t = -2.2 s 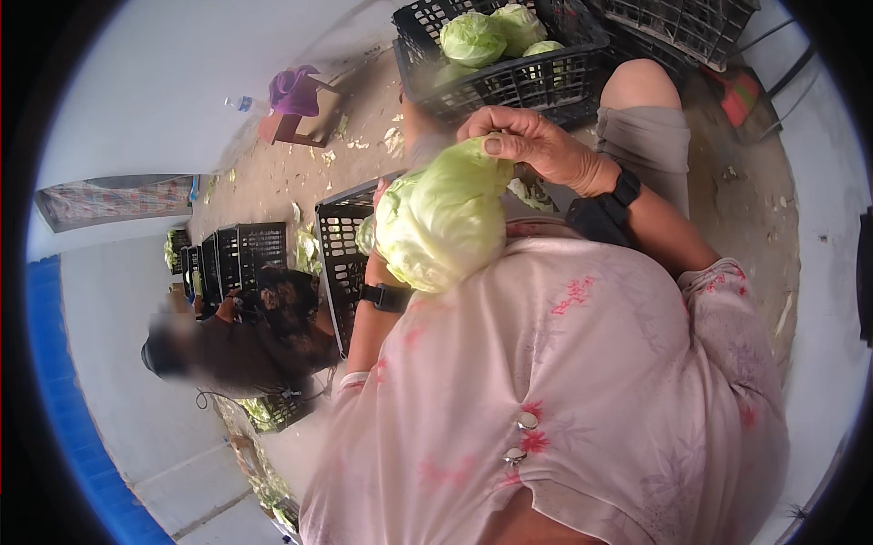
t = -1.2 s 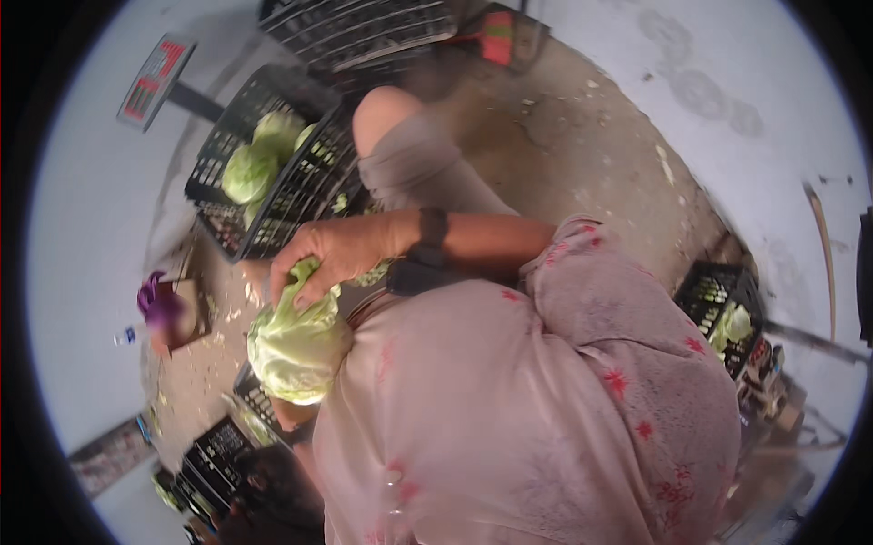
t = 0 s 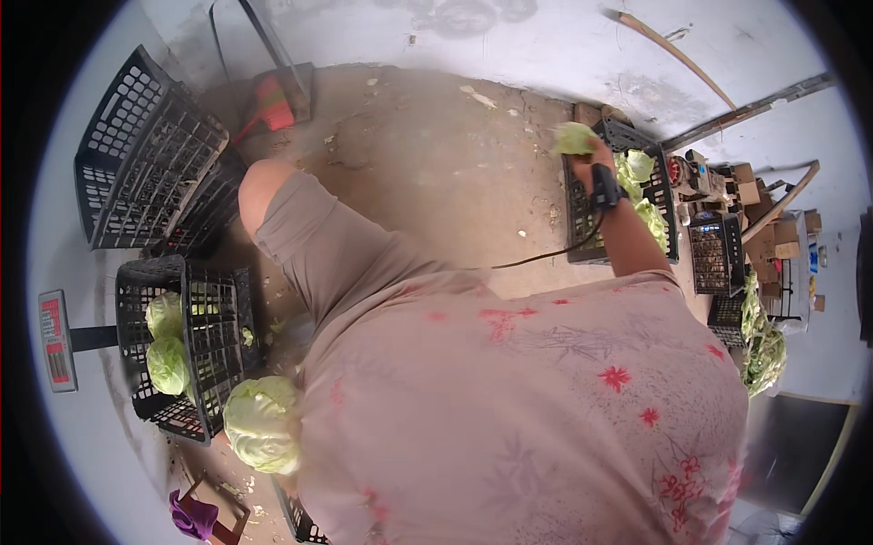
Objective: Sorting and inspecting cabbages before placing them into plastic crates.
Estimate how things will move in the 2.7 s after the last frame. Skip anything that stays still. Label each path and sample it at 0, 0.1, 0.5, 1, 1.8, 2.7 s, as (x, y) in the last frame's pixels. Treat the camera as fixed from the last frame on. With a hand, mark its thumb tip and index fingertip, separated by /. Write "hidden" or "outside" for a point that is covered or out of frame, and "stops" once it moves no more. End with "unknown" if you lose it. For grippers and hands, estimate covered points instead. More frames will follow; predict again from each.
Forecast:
large pale green cabbage: hidden hidden hidden (289, 455) (284, 446) (291, 425)
large green cabbage leaf: (573, 139) (643, 146) hidden hidden hidden hidden
right hand: (586, 134)/(584, 129) (647, 146)/(649, 141) (509, 111)/(495, 107) (249, 418)/(226, 425) (268, 429)/(243, 434) (284, 412)/(265, 417)

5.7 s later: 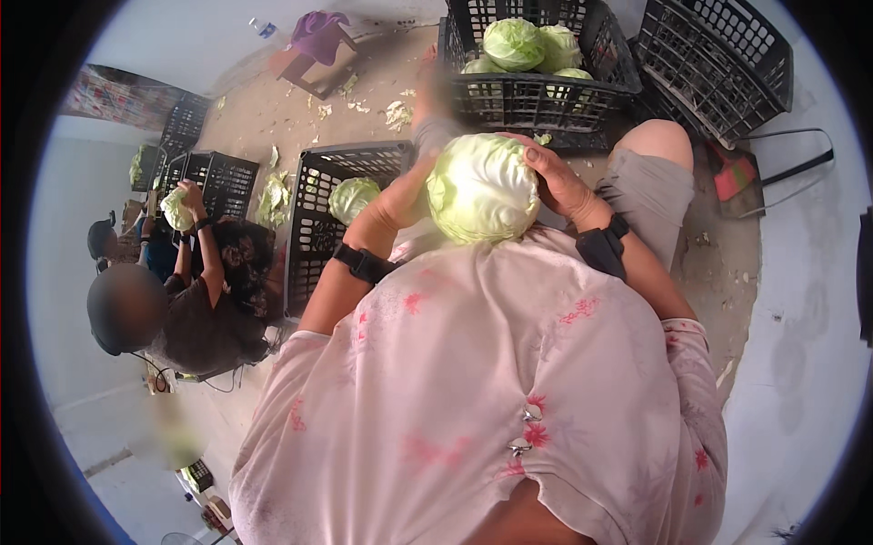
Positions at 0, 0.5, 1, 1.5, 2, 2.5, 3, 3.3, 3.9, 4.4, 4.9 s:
large pale green cabbage: (483, 188) (500, 181) (504, 171) (548, 160) (581, 141) (553, 103) (571, 101) (567, 93) (549, 71) (586, 51) (586, 51)
left hand: (438, 147)/(473, 157) (455, 159)/(468, 163) (466, 157)/(471, 153) (505, 124)/(505, 118) (526, 67)/(549, 77) (494, 46)/(540, 48) (509, 40)/(549, 46) unknown
right hand: (526, 146)/(495, 139) (546, 129)/(500, 140) (552, 125)/(506, 128) (610, 126)/(552, 106) (626, 108)/(577, 92) (601, 64)/(562, 58) (615, 65)/(580, 60) (605, 43)/(571, 48) (596, 42)/(563, 48) (556, 55)/(538, 66) (543, 96)/(534, 92)

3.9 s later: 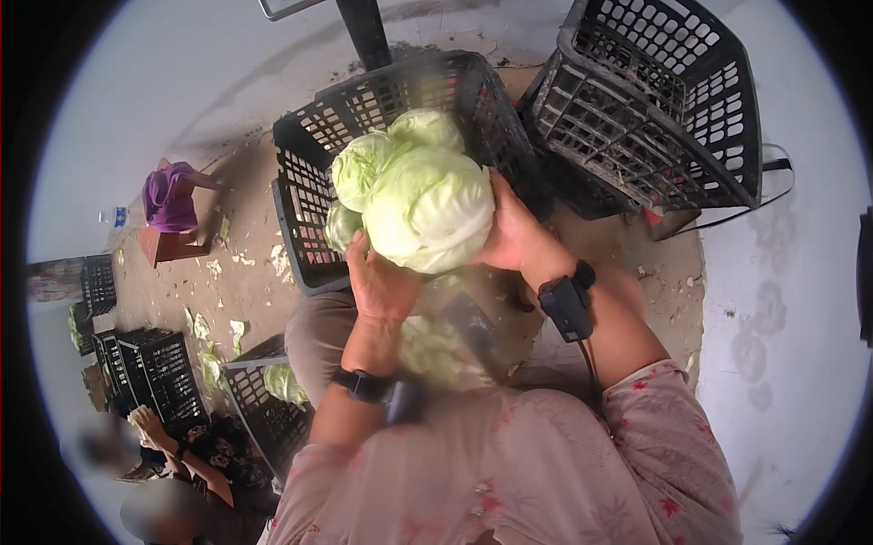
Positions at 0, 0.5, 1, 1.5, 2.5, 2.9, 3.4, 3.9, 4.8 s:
large pale green cabbage: (427, 208) (471, 149) stops
small whitish cabbage: (315, 379) (315, 379) (315, 379) (315, 379) (315, 379) (324, 362) (332, 357) (331, 358) (290, 418)
left hand: (354, 228)/(393, 199) (403, 234)/(409, 218) (427, 238)/(432, 223) (441, 236)/(447, 223) (311, 370)/(302, 358) (348, 367)/(317, 348) (353, 365)/(327, 341) (352, 357)/(323, 337) (286, 419)/(285, 392)
right hand: (483, 168)/(438, 185) (432, 235)/(412, 247) (432, 296)/(418, 278) (436, 284)/(430, 268) (448, 285)/(437, 278) (443, 290)/(435, 280) (442, 297)/(437, 288) (441, 298)/(435, 287) (448, 294)/(440, 283)

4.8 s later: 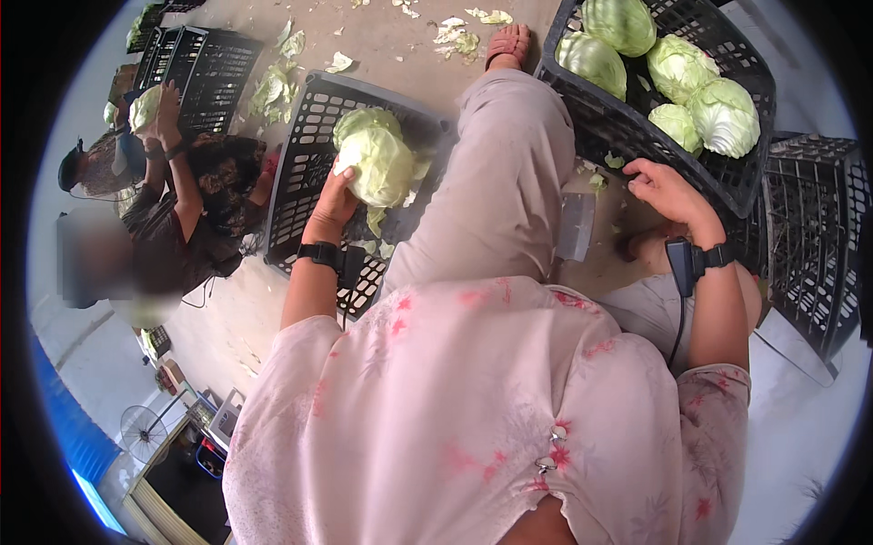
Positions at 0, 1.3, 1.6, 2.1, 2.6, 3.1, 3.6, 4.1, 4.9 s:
small whitish cabbage: (375, 166) (461, 239) (480, 264) (505, 266) (501, 266) (494, 269) hidden hidden (519, 312)
torn whitish cabbage leaf: hidden (476, 295) (486, 302) (489, 298) (505, 309) (549, 280) hidden hidden hidden
left hand: (353, 167)/(364, 142) (363, 187)/(476, 158) (372, 204)/(495, 169) (396, 220)/(497, 164) (394, 220)/(493, 163) (388, 227)/(489, 166) unknown
right hand: (635, 187)/(629, 173) (499, 324)/(485, 286) (509, 306)/(505, 288) (503, 308)/(490, 274) (510, 313)/(494, 290) (557, 283)/(546, 264) (578, 255)/(570, 222) (550, 285)/(536, 250) (548, 296)/(529, 261)

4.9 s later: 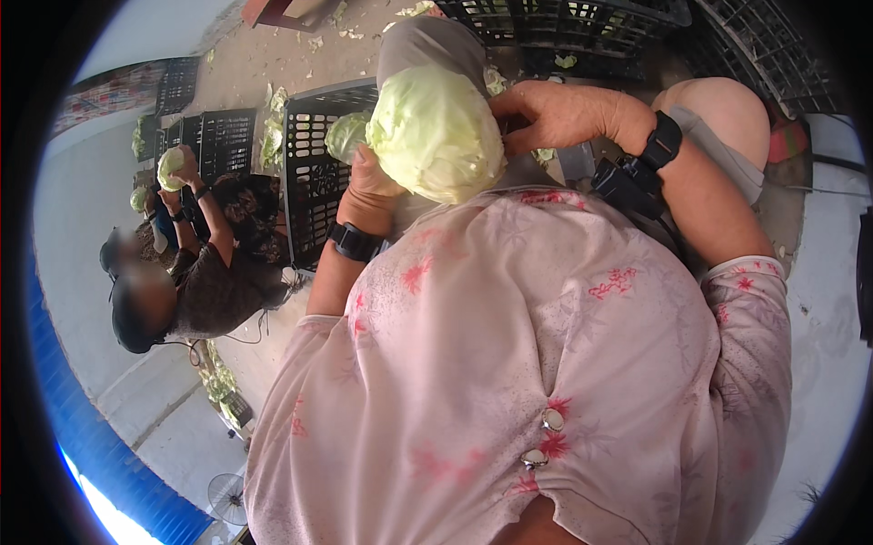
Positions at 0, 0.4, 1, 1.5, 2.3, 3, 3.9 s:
small whitish cabbage: (435, 134) (438, 135) (441, 138) (443, 138) (446, 139) (447, 139) (399, 93)
right hand: (505, 151)/(476, 132) (510, 152)/(481, 135) (513, 150)/(483, 135) (518, 150)/(493, 136) (520, 153)/(497, 137) (520, 152)/(497, 137) (504, 97)/(474, 101)

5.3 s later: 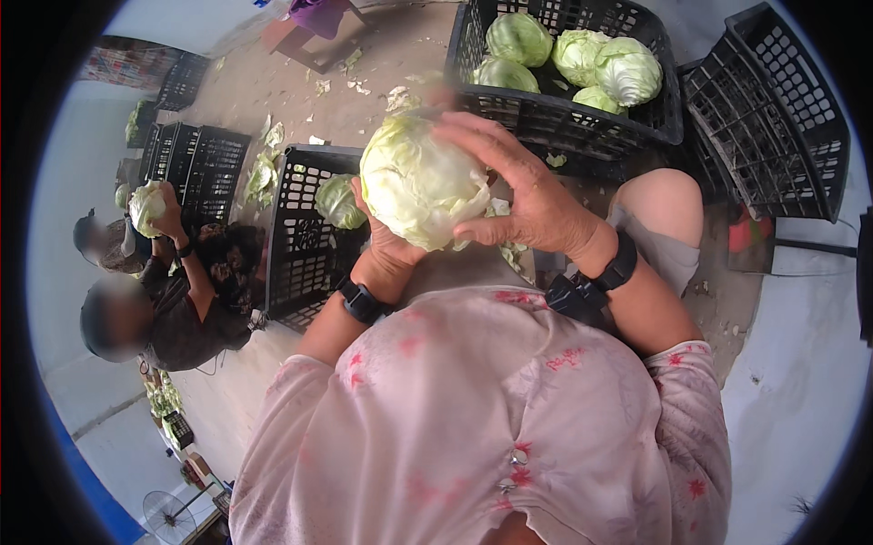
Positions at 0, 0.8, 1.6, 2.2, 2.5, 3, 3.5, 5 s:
small whitish cabbage: (423, 180) (401, 211) (592, 79) (557, 77) stops
round green cabbage: (340, 202) (340, 202) (340, 202) (340, 202) (341, 198) (354, 202) (388, 205) (400, 208)
left hand: (347, 173)/(422, 139) (426, 194)/(447, 163) (543, 12)/(561, 28) (426, 16)/(446, 13) (322, 191)/(334, 201) (320, 197)/(345, 204) (380, 213)/(357, 209) (368, 204)/(382, 198)
right hand: (456, 237)/(440, 131) (498, 169)/(490, 158) (627, 34)/(582, 33) (623, 40)/(613, 41) (613, 46)/(600, 40) (501, 106)/(491, 96) (488, 109)/(482, 101) (491, 107)/(486, 109)

